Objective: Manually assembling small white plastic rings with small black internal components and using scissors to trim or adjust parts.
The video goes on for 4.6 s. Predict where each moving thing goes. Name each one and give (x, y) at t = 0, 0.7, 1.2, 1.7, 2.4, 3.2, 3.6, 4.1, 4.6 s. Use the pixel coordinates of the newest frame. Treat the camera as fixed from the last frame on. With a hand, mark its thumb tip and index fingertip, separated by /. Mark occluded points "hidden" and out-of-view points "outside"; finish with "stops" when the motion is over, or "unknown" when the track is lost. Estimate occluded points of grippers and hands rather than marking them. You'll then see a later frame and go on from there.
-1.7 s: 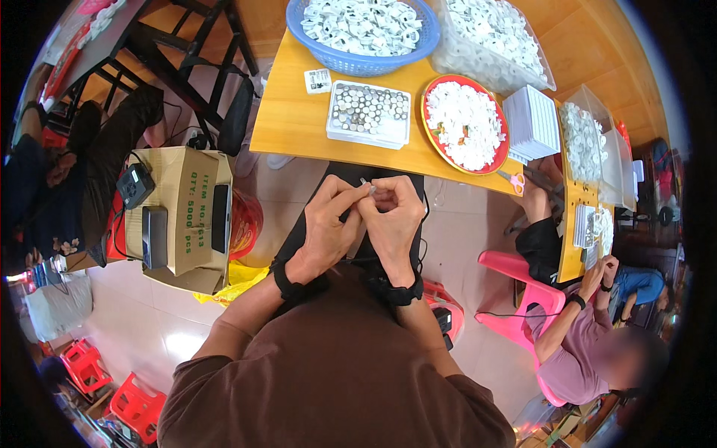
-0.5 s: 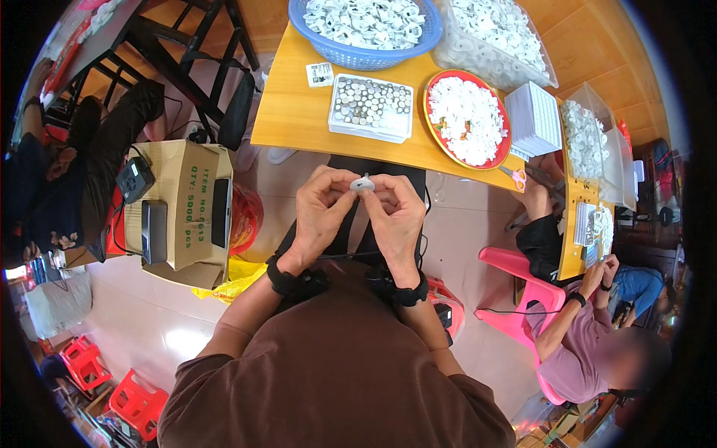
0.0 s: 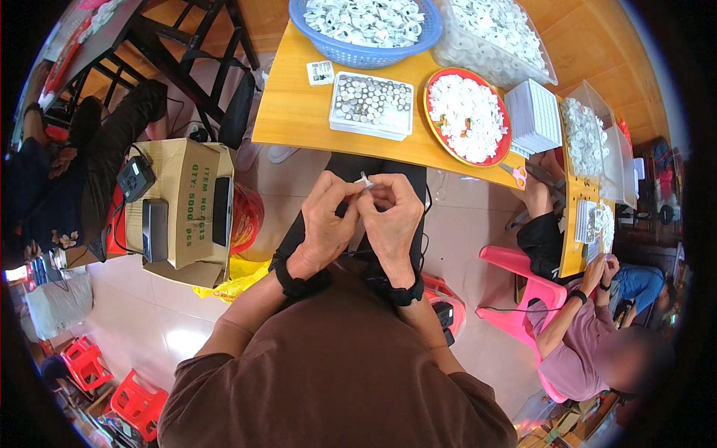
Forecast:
white plastic ring housing: (366, 183) (364, 182) (363, 185) (361, 187) (353, 182) (350, 181) (352, 184) (355, 186) (348, 186)
pink-handled scissors: (515, 174) (515, 174) (515, 174) (515, 174) (515, 174) (519, 204) (402, 213) (389, 209) (389, 204)
small white plastic cap: (366, 186) (364, 186) (363, 185) (361, 187) (354, 182) (350, 181) (352, 184) (355, 186) (348, 186)
left hand: (358, 195)/(362, 183) (358, 195)/(361, 187) (361, 187)/(360, 177) (357, 187)/(359, 179) (350, 173)/(357, 169) (355, 183)/(360, 170) (358, 188)/(362, 170) (355, 193)/(362, 172) (347, 192)/(353, 177)
right hand: (366, 190)/(371, 182) (364, 191)/(370, 183) (367, 193)/(369, 182) (369, 190)/(369, 184) (523, 178)/(526, 171) (508, 216)/(512, 214) (402, 227)/(402, 210) (399, 223)/(397, 207) (398, 214)/(393, 201)

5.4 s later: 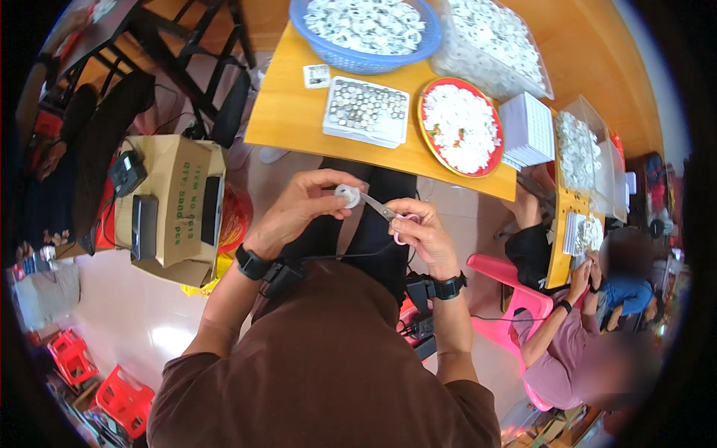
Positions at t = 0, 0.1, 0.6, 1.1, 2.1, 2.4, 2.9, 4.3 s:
white plastic ring housing: (347, 196) (339, 197) (333, 204) (334, 207) (360, 198) (360, 195) (382, 187) (426, 184)
pink-handled scissors: (390, 215) (432, 220) (508, 195) (491, 178) (498, 180) stops
small white plastic cap: (348, 196) (340, 197) (334, 205) (335, 207) (361, 199) (393, 189) (461, 152) hidden
left hand: (347, 202)/(358, 186) (341, 203)/(349, 189) (333, 208)/(337, 196) (335, 210)/(342, 198) (358, 208)/(367, 189) (356, 205)/(366, 179) (376, 198)/(390, 174) (409, 178)/(429, 163)
right hand: (393, 223)/(384, 211) (430, 212)/(426, 197) (501, 189)/(507, 188) (487, 179)/(495, 180) (365, 206)/(369, 203) (399, 194)/(402, 190) (464, 152)/(469, 144) (441, 196)/(445, 186)

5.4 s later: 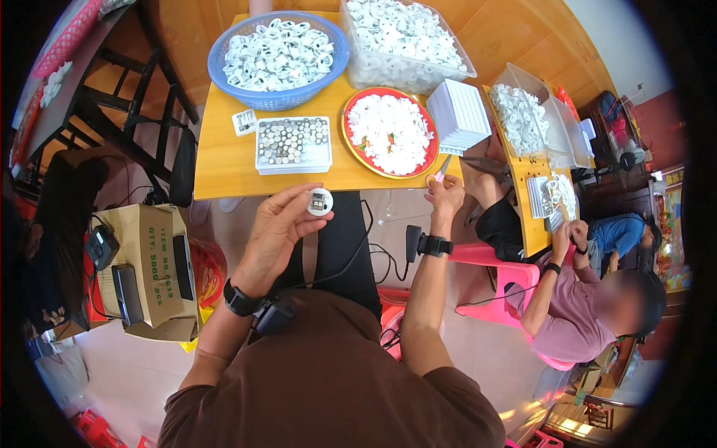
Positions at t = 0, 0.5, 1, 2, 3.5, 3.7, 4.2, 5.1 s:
white plastic ring housing: (319, 202) (316, 204) (318, 216) (309, 223) (322, 202) (321, 204) (321, 207) (323, 211)
pink-handled scissors: (441, 174) (451, 199) (369, 209) (328, 215) (377, 224) (378, 227) (365, 231) (365, 236)
left hand: (304, 194)/(318, 186) (300, 195)/(315, 188) (316, 207)/(329, 199) (331, 220)/(334, 223) (315, 195)/(335, 190) (315, 201)/(334, 191) (314, 207)/(332, 195) (314, 210)/(332, 201)
right hand: (431, 178)/(446, 176) (450, 204)/(447, 194) (371, 224)/(368, 209) (343, 216)/(346, 219) (354, 211)/(340, 196) (358, 219)/(342, 201) (360, 229)/(335, 203) (360, 236)/(335, 211)

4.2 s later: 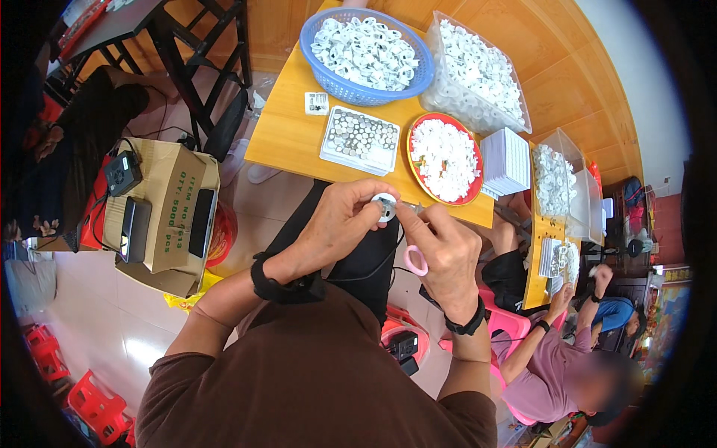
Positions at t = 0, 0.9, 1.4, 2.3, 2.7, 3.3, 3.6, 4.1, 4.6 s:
white plastic ring housing: (383, 207) (383, 211) (383, 214) (376, 220) (374, 222) (377, 207) (370, 218) (371, 224) (375, 214)
pink-handled scissors: (413, 241) (413, 245) (411, 249) (407, 224) (411, 216) (384, 232) (400, 215) (400, 216) (410, 232)
left hand: (377, 204)/(395, 200) (376, 207)/(393, 204) (378, 209)/(392, 206) (370, 216)/(380, 212) (372, 217)/(387, 216) (373, 204)/(383, 199) (369, 212)/(381, 211) (376, 219)/(387, 221) (370, 208)/(388, 209)
right hand: (414, 237)/(404, 208) (413, 243)/(402, 214) (417, 243)/(406, 220) (408, 225)/(404, 219) (402, 228)/(397, 223) (395, 233)/(396, 220) (394, 220)/(396, 217) (399, 228)/(393, 222) (414, 235)/(405, 224)

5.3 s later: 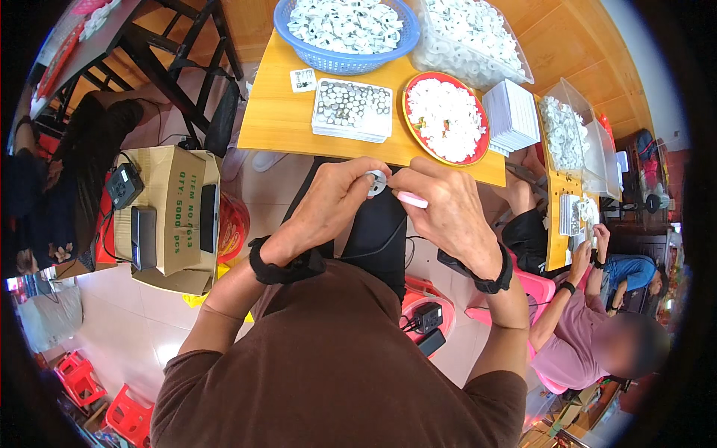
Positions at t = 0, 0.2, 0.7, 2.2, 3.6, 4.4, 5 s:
white plastic ring housing: (375, 183) (375, 181) (370, 170) (368, 150) (364, 142) stops
pink-handled scissors: (404, 196) (398, 197) (383, 182) (408, 152) (402, 147) (393, 151) (393, 154)
left hand: (370, 178)/(384, 172) (369, 174)/(380, 169) (363, 166)/(374, 156) (367, 141)/(382, 143) (364, 138)/(378, 133) (358, 143)/(371, 130) (359, 144)/(373, 132)
right hand: (412, 200)/(401, 186) (410, 199)/(399, 183) (392, 186)/(387, 174) (386, 156)/(390, 158) (384, 151)/(390, 154) stops

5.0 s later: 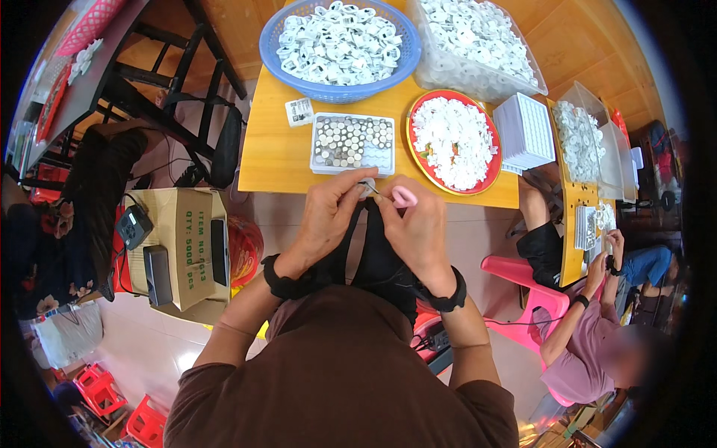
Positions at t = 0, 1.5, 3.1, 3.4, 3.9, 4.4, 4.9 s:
white plastic ring housing: (366, 187) (353, 186) hidden hidden hidden (368, 232) (377, 232)
pink-handled scissors: (395, 197) (401, 184) (418, 224) (413, 230) (414, 228) (422, 247) (427, 260)
left hand: (361, 186)/(375, 172) (355, 171)/(369, 175) (293, 410)/(313, 413) (331, 357)/(350, 360) (362, 273)/(372, 276) (364, 228)/(386, 213) (374, 230)/(387, 216)
right hand: (384, 195)/(391, 195) (378, 188)/(382, 188) (408, 215)/(414, 213) (402, 221)/(406, 220) (404, 220)/(408, 219) (401, 242)/(406, 241) (411, 247)/(414, 247)

